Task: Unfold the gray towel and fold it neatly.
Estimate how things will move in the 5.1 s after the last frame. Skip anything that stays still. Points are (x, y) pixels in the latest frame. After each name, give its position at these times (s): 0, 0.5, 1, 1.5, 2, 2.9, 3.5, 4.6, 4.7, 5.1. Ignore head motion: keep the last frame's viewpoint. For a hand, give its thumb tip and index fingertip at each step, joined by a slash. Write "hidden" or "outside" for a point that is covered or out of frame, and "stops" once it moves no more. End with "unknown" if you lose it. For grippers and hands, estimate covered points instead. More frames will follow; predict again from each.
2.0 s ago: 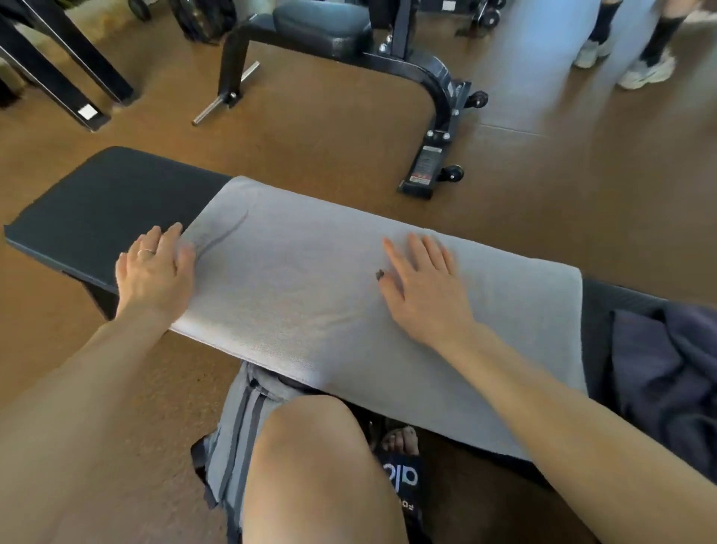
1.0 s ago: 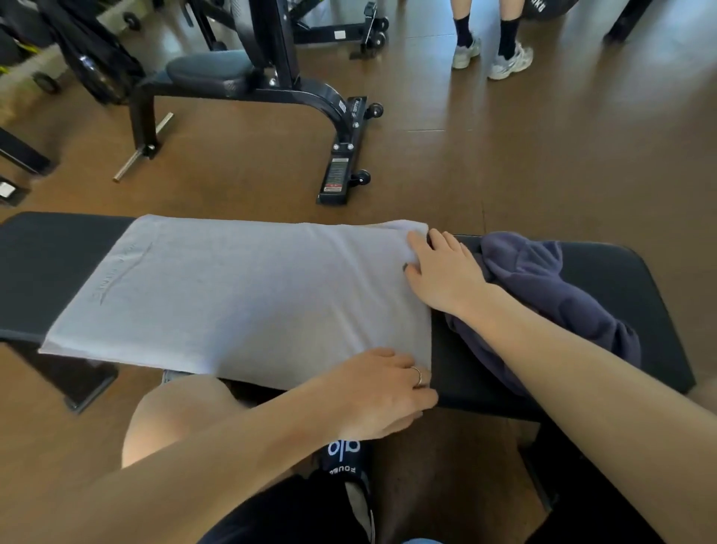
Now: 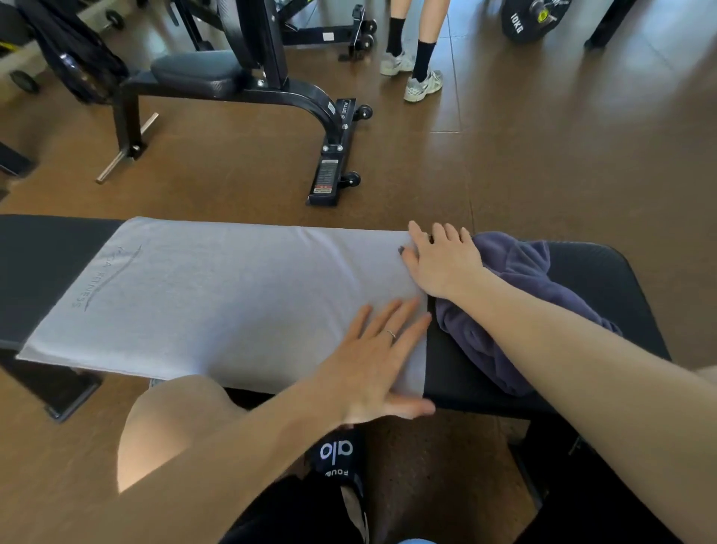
light gray towel: (247, 301) (241, 299) (251, 299) (245, 303) (259, 309) (237, 308) (204, 313) (185, 295) (176, 283) (188, 231)
left hand: (431, 397)/(425, 312) (370, 253)/(351, 213) (424, 346)/(411, 283) (404, 416)/(416, 371) (421, 404)/(414, 381) (135, 286)/(115, 318) (65, 351)/(74, 376) (31, 322)/(33, 333) (21, 299)/(24, 310) outside
right hand: (406, 249)/(415, 224) (402, 245)/(411, 222) (424, 226)/(430, 204) (428, 231)/(419, 208) (448, 225)/(435, 204) (303, 152)/(291, 133) (188, 193)/(167, 199) (182, 172)/(182, 167) (197, 152)/(200, 147) (277, 93)/(294, 85)

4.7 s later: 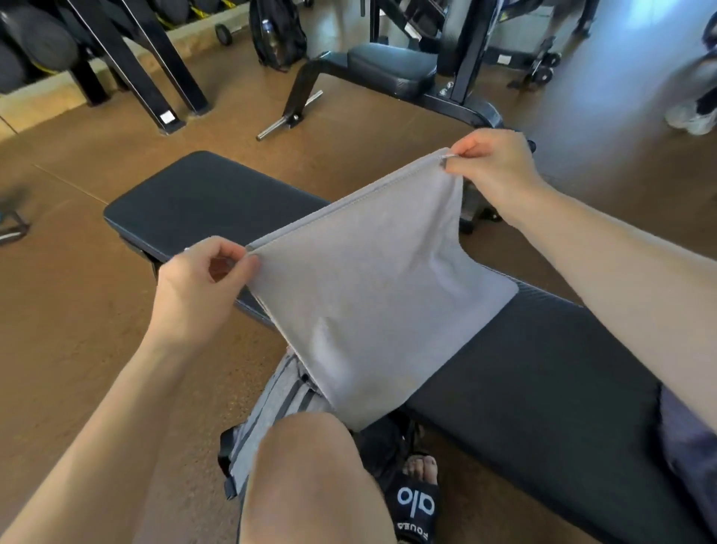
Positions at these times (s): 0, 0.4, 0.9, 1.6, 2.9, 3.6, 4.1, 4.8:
light gray towel: (375, 286) (464, 259) (578, 262) (603, 271) (543, 327) (533, 373) (508, 368) (506, 358)
left hand: (253, 255)/(251, 265) (316, 165)/(313, 168) (402, 128)/(406, 128) (425, 131)/(439, 129) (381, 305)/(399, 314) (358, 369)/(366, 376) (530, 313)/(527, 274) outside/(623, 490)
right hand: (440, 160)/(443, 155) (652, 142)/(669, 137) outside outside (663, 426)/(667, 435) (648, 521)/(638, 522) (550, 323)/(558, 290) (620, 309)/(616, 322)

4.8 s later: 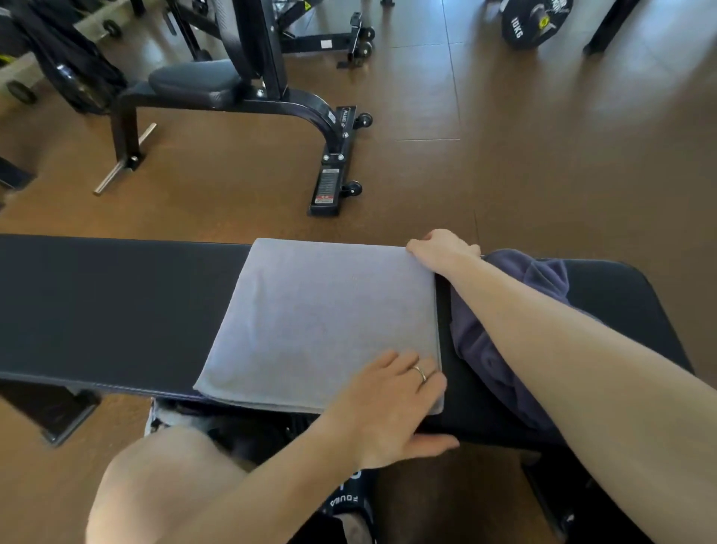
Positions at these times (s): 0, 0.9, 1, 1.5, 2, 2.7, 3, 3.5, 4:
light gray towel: (330, 323) (357, 329) (347, 332) (307, 333) (302, 337) (295, 338) (292, 340) (287, 339) (297, 328)
left hand: (456, 436)/(427, 389) (454, 453)/(444, 450) (443, 424)/(434, 430) (214, 398)/(229, 410) (223, 460)/(218, 431) (189, 416)/(216, 413) (184, 433)/(204, 430) (213, 392)/(205, 395) (215, 379)/(209, 376)
right hand: (413, 243)/(422, 253) (449, 229)/(443, 212) (435, 220)/(432, 204) (322, 224)/(311, 215) (308, 229)/(297, 234) (301, 224)/(296, 229) (293, 229)/(293, 227) (275, 240)/(280, 234) (317, 441)/(288, 380)

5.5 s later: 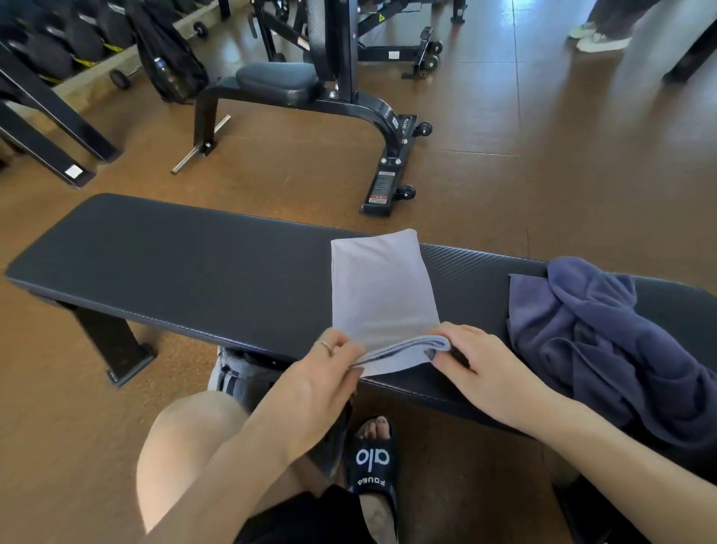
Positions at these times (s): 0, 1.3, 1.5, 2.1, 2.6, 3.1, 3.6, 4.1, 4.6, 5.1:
light gray towel: (383, 301) (383, 299) (383, 298) (378, 292) (376, 295) (374, 292) (378, 299) (373, 298) stops
left hand: (360, 366)/(363, 362) (370, 357)/(369, 343) (358, 385)/(368, 340) (341, 311)/(341, 318) (341, 314)/(334, 309) (363, 356)/(358, 321) (341, 312)/(342, 306) (327, 291)/(326, 289) (330, 284)/(324, 265) (356, 318)/(360, 277)
right hand: (426, 352)/(419, 351) (430, 360)/(424, 335) (433, 353)/(424, 333) (429, 293)/(428, 289) (421, 292)/(427, 289) (426, 325)/(418, 304) (420, 298)/(413, 284) (412, 267)/(416, 276) (416, 273)/(405, 263) (386, 310)/(380, 282)

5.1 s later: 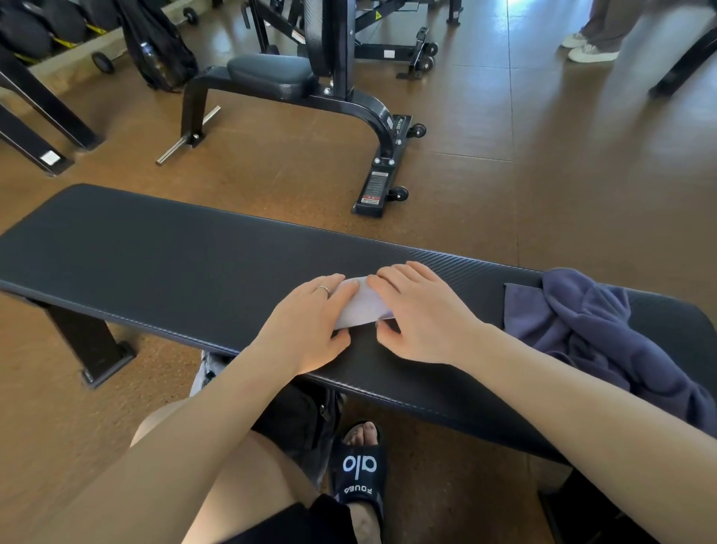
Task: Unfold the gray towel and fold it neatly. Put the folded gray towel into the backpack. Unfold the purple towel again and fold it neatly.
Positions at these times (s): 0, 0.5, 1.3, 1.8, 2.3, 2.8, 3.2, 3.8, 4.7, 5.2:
light gray towel: (363, 303) (348, 315) (258, 323) (189, 370) (216, 412) (223, 410) hidden hidden hidden hidden
purple towel: (599, 337) (599, 337) (599, 337) (599, 337) (599, 337) (599, 337) (599, 337) (622, 371) (514, 312) (502, 319)
gray backpack with black lining: (297, 421) (297, 421) (270, 411) (278, 440) (240, 387) (255, 386) (310, 399) stops
left hand: (349, 326)/(354, 283) (334, 337)/(338, 300) (225, 376)/(239, 363) (198, 414)/(194, 423) (192, 451)/(191, 439) (193, 445)/(204, 426) (285, 349)/(289, 354) (527, 350)/(525, 333) (351, 263)/(346, 231) (458, 273)/(447, 278)
right hand: (380, 318)/(375, 288) (371, 325)/(362, 289) (278, 336)/(293, 316) (215, 386)/(233, 366) (237, 419)/(238, 400) (228, 417)/(232, 416) (334, 364)/(315, 360) (562, 364)/(551, 350) (586, 268)/(561, 262) (488, 297)/(486, 273)

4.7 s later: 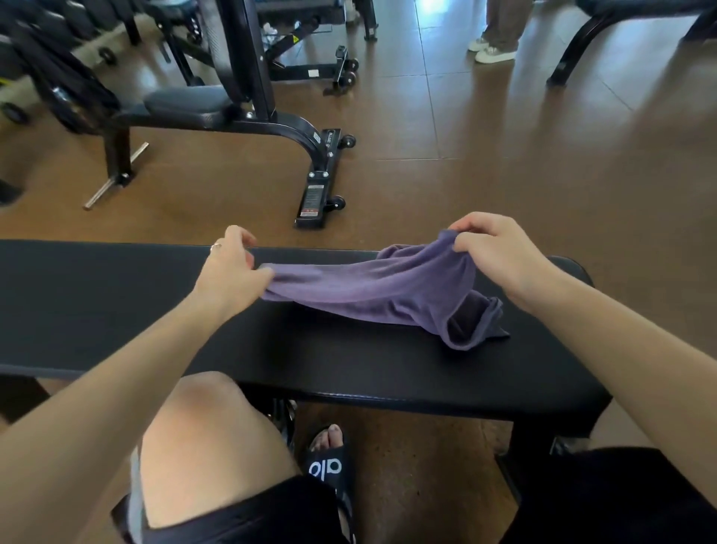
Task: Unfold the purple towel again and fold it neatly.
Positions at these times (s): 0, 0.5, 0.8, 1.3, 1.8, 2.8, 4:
purple towel: (398, 289) (369, 296) (355, 288) (347, 283) (340, 112) (365, 307) (348, 325)
left hand: (265, 272)/(257, 244) (352, 264)/(338, 271) (292, 256)/(277, 261) (264, 236)/(271, 261) (162, 72)/(175, 61) (185, 351)/(191, 344) (202, 300)/(196, 270)
right hand: (460, 242)/(440, 240) (377, 281)/(373, 260) (406, 274)/(413, 284) (372, 277)/(389, 291) (489, 73)/(489, 64) (477, 363)/(463, 343) (217, 270)/(222, 247)

